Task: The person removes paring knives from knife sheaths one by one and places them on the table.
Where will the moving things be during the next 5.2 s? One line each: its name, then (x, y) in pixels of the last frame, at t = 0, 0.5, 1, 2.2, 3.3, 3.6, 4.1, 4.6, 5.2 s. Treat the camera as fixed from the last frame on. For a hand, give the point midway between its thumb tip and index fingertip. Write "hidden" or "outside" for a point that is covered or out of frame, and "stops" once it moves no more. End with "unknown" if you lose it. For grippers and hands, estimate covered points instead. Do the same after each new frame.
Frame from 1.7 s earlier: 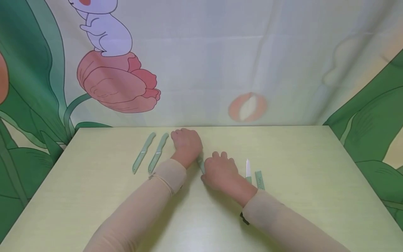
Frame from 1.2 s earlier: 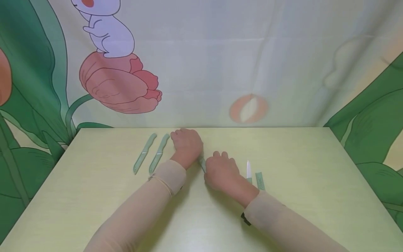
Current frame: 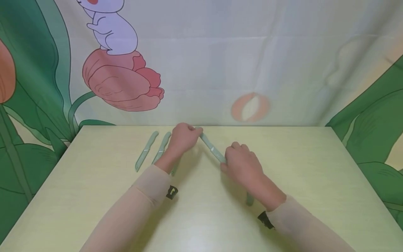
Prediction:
green-handled paring knife: (210, 146) (212, 149) (215, 154) (215, 159) (215, 159) (215, 159) (213, 161) stops
green knife sheath: (219, 156) (224, 157) (228, 159) (229, 159) (230, 159) (230, 159) (228, 161) stops
left hand: (194, 133) (194, 135) (195, 144) (194, 153) (193, 148) (197, 149) (202, 157) (200, 160) (201, 161)

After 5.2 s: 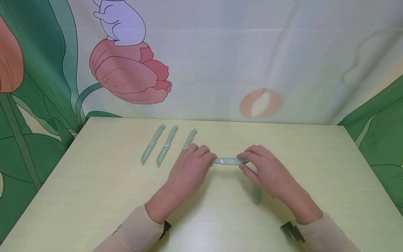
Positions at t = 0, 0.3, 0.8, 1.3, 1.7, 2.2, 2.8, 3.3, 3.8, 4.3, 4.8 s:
green-handled paring knife: (219, 161) (219, 161) (222, 167) stops
green knife sheath: (234, 161) (235, 162) (237, 167) (237, 171) (236, 171) (237, 170) stops
left hand: (207, 158) (208, 159) (211, 163) stops
right hand: (231, 159) (229, 159) (226, 162) (224, 167) stops

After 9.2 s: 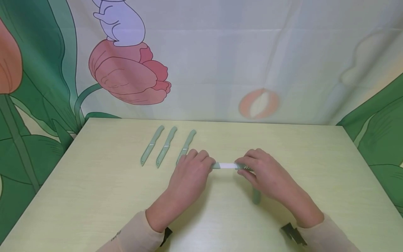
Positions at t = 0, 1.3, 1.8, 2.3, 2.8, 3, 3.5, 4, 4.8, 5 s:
green-handled paring knife: (217, 166) (211, 163) (211, 164) (214, 166) (225, 169) (232, 168) (244, 166) hidden hidden hidden
green knife sheath: (244, 167) (255, 164) (262, 164) (258, 167) (253, 171) (252, 174) (254, 176) (255, 177) (255, 183) (255, 184)
left hand: (205, 162) (199, 159) (198, 159) (200, 161) (212, 161) (217, 164) (225, 168) (229, 168) stops
right hand: (229, 164) (237, 160) (241, 157) (238, 155) (237, 157) (237, 160) (235, 164) stops

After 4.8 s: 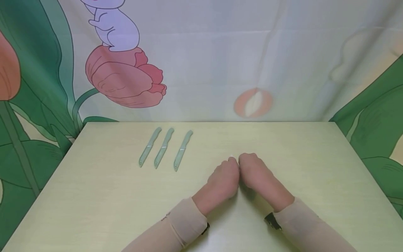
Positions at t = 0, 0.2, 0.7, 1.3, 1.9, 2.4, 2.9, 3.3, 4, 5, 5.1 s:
green-handled paring knife: (183, 148) (183, 148) (183, 148) (183, 148) (183, 148) (183, 148) (183, 148) (183, 148) (184, 148) (191, 151) (192, 151)
green knife sheath: (178, 161) (178, 161) (178, 161) (178, 161) (178, 161) (178, 161) (178, 161) (178, 161) (180, 162) (193, 160) (194, 160)
left hand: (225, 167) (226, 166) (223, 167) (215, 162) (200, 151) (188, 139) (186, 134) (185, 133) stops
right hand: (233, 165) (233, 164) (232, 162) (229, 158) (221, 154) (210, 153) (204, 154) (200, 156) (197, 156) (194, 161) (195, 160)

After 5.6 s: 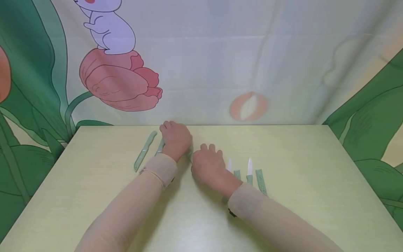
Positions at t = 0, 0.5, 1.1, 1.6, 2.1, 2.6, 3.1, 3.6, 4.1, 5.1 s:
green-handled paring knife: (190, 153) (192, 150) (193, 154) (198, 150) (204, 146) (207, 149) (209, 155) (208, 164) (209, 164) (209, 154)
green knife sheath: (191, 160) (195, 157) (202, 156) (209, 155) (216, 155) (222, 156) (225, 160) (227, 162) (228, 161) (226, 159)
left hand: (180, 134) (182, 133) (182, 132) (183, 132) (187, 134) (189, 140) (190, 147) (190, 153) (191, 154) (195, 150)
right hand: (194, 163) (198, 161) (204, 158) (210, 157) (215, 156) (220, 157) (222, 159) stops

